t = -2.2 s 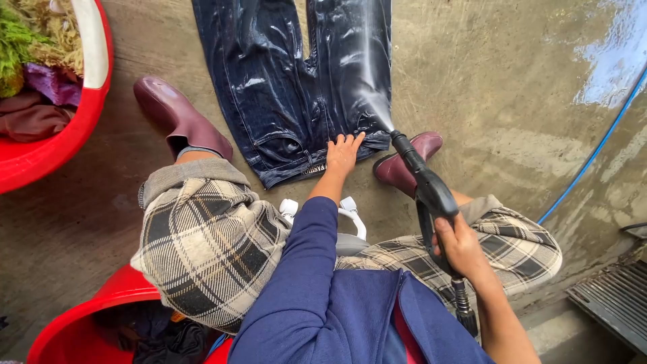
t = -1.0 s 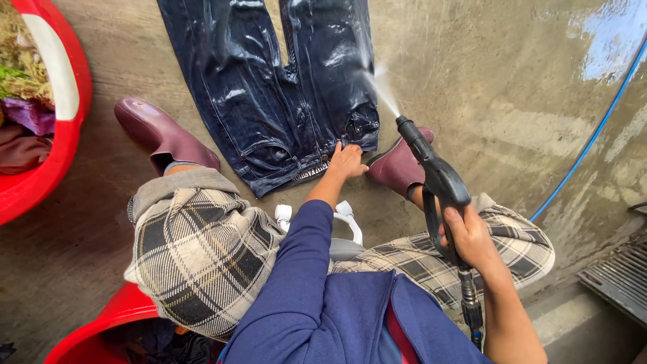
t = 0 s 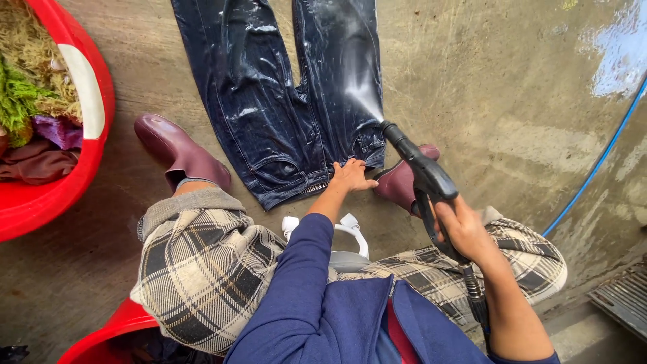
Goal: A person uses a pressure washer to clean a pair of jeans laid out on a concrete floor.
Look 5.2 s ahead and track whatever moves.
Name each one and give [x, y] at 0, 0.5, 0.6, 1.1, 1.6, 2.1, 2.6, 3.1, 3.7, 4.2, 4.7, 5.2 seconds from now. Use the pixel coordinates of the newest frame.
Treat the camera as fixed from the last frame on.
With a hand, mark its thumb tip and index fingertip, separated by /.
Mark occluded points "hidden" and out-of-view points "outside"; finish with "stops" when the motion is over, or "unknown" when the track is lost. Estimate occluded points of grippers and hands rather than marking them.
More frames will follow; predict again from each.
black pressure washer gun: [429, 178] [418, 184] [411, 182] [419, 184] [411, 168] [417, 154] [438, 133] [435, 120] [410, 129] [407, 156] [412, 147] [388, 182]
dark blue jeans: [293, 103] [296, 104] [298, 105] [300, 104] [301, 103] [301, 105] [302, 106] stops
left hand: [378, 183]/[365, 170] [382, 182]/[368, 173] [382, 182]/[368, 172] [377, 182]/[368, 171] [376, 183]/[367, 172] [376, 183]/[367, 172] [374, 182]/[366, 172] [375, 180]/[365, 171] [376, 183]/[367, 172] [371, 183]/[368, 172] [333, 171]/[343, 161] [341, 162]/[344, 162]
right hand: [438, 204]/[436, 211] [427, 213]/[428, 219] [421, 207]/[422, 214] [428, 218]/[430, 223] [419, 204]/[420, 215] [420, 186]/[424, 191] [447, 160]/[448, 165] [435, 152]/[435, 150] [416, 154]/[418, 163] [416, 183]/[418, 191] [421, 181]/[425, 187] [399, 214]/[403, 225]

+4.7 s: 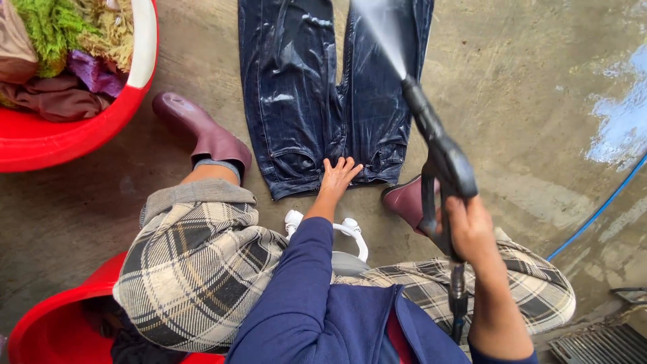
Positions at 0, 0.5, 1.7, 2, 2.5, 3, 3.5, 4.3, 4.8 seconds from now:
black pressure washer gun: [447, 164] [412, 193] [374, 207] [381, 215] [358, 211] [336, 217] [368, 197] [399, 190] [399, 201]
dark blue jeans: [332, 99] [335, 97] [345, 103] [342, 102] [338, 104] [342, 104] [341, 108] [343, 103] [344, 111]
left hand: [348, 172]/[360, 165] [357, 165]/[360, 166] [348, 182]/[348, 180] [285, 173]/[262, 155] [274, 189]/[274, 183] [285, 184]/[277, 181] [314, 181]/[318, 156] [316, 181]/[319, 173] [345, 153]/[347, 149]
right hand: [450, 199]/[451, 205] [419, 227]/[418, 238] [380, 236]/[385, 231] [387, 248]/[391, 247] [365, 244]/[368, 239] [348, 243]/[355, 241] [372, 227]/[376, 223] [403, 225]/[406, 224] [402, 233]/[407, 234]

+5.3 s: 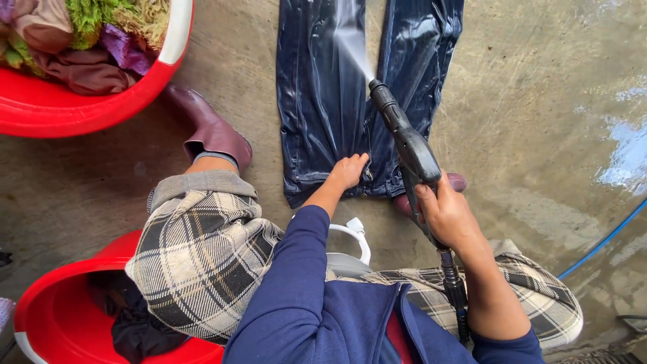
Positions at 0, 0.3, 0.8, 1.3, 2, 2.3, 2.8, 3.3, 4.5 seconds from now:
black pressure washer gun: [414, 153] [432, 148] [381, 190] [390, 203] [360, 201] [371, 166] [420, 175] [390, 185] [367, 179]
left hand: [355, 169]/[363, 162] [367, 193]/[371, 180] [316, 144]/[289, 129] [291, 162]/[287, 158] [288, 166]/[291, 162] [286, 166]/[285, 162] [346, 175]/[353, 164] [351, 177]/[351, 169] [298, 162]/[294, 160]
right hand: [418, 186]/[423, 183] [434, 185]/[439, 186] [389, 219]/[392, 214] [397, 241]/[404, 224] [370, 231]/[372, 222] [374, 201]/[381, 192] [419, 204]/[423, 207] [393, 213]/[398, 209] [375, 206]/[379, 203]

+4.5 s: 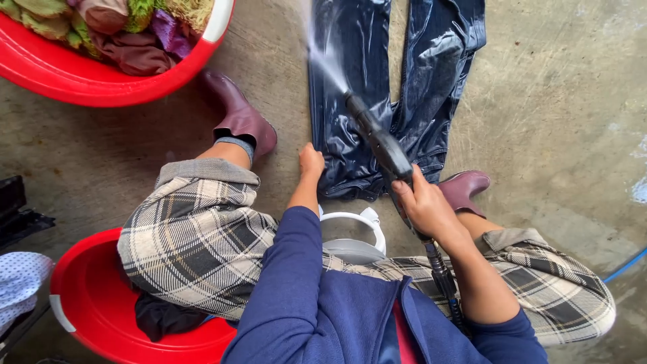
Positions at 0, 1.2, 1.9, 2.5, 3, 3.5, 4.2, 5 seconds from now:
black pressure washer gun: [390, 156] [490, 175] [504, 194] [523, 171] [511, 177] [490, 166] [484, 157] [510, 155]
dark blue jeans: [386, 105] [381, 106] [377, 108] [378, 115] [385, 109] [381, 115] stops
left hand: [319, 152]/[315, 150] [399, 149]/[398, 151] [431, 163]/[433, 141] [454, 206]/[448, 191] [417, 156]/[437, 143] [414, 157]/[434, 145] [415, 157]/[433, 145] [424, 155]/[430, 152]
right hand: [398, 182]/[402, 181] [489, 205]/[488, 214] [506, 227]/[503, 239] [524, 201]/[523, 212] [516, 203]/[515, 212] [492, 194]/[492, 199] [483, 183]/[487, 189] [512, 185]/[509, 196]

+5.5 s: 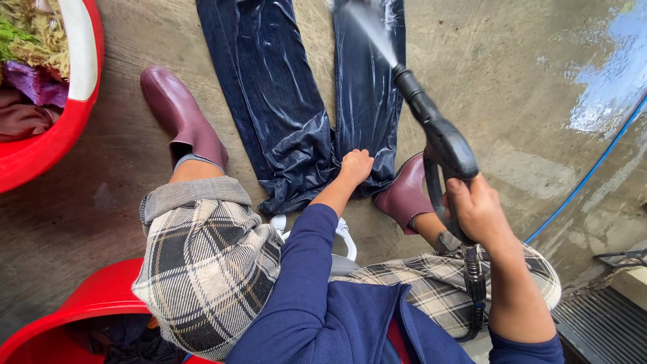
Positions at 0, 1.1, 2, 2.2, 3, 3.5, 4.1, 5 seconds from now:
black pressure washer gun: [447, 147] [464, 167] [470, 139] [480, 134] [487, 131] [473, 138] [417, 175] [433, 185]
left hand: [372, 161]/[368, 164] [379, 167]/[382, 169] [374, 175]/[376, 174] [371, 177]/[382, 177] [373, 176]/[377, 167] [375, 184]/[382, 186] [375, 182]/[378, 175] [376, 182]/[379, 180]
right hand: [453, 180]/[455, 186] [470, 194]/[471, 203] [477, 165]/[479, 177] [484, 163]/[484, 176] [492, 162]/[486, 183] [480, 166]/[481, 180] [426, 199]/[432, 187] [442, 213]/[445, 221]

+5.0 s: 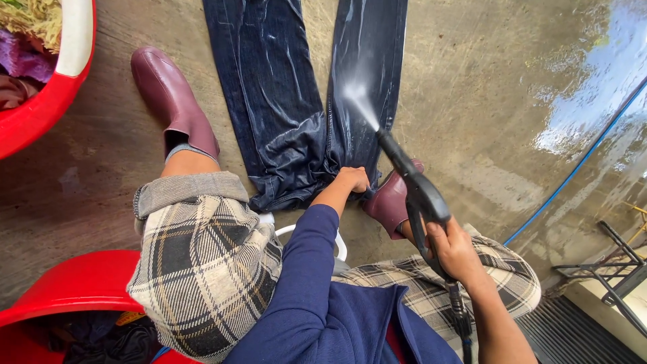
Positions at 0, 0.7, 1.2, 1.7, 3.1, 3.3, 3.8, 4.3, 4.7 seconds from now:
black pressure washer gun: [424, 195] [405, 194] [379, 182] [351, 190] [336, 198] [330, 187] [357, 175] [373, 195] [361, 198]
dark blue jeans: [313, 114] [315, 110] [316, 112] [316, 105] [311, 101] [311, 103] [310, 107] [312, 107] [316, 107]
left hand: [364, 187]/[366, 185] [365, 185]/[366, 183] [366, 189]/[370, 187] [337, 137]/[336, 116] [331, 148]/[316, 143] [321, 148]/[322, 146] [319, 161]/[321, 155] [318, 163]/[319, 157] [322, 153]/[320, 156]
right hand: [431, 223]/[432, 231] [409, 221]/[412, 220] [386, 215]/[392, 212] [366, 219]/[367, 200] [345, 228]/[352, 217] [339, 218]/[347, 210] [357, 204]/[364, 204] [373, 226]/[379, 221] [359, 226]/[366, 219]

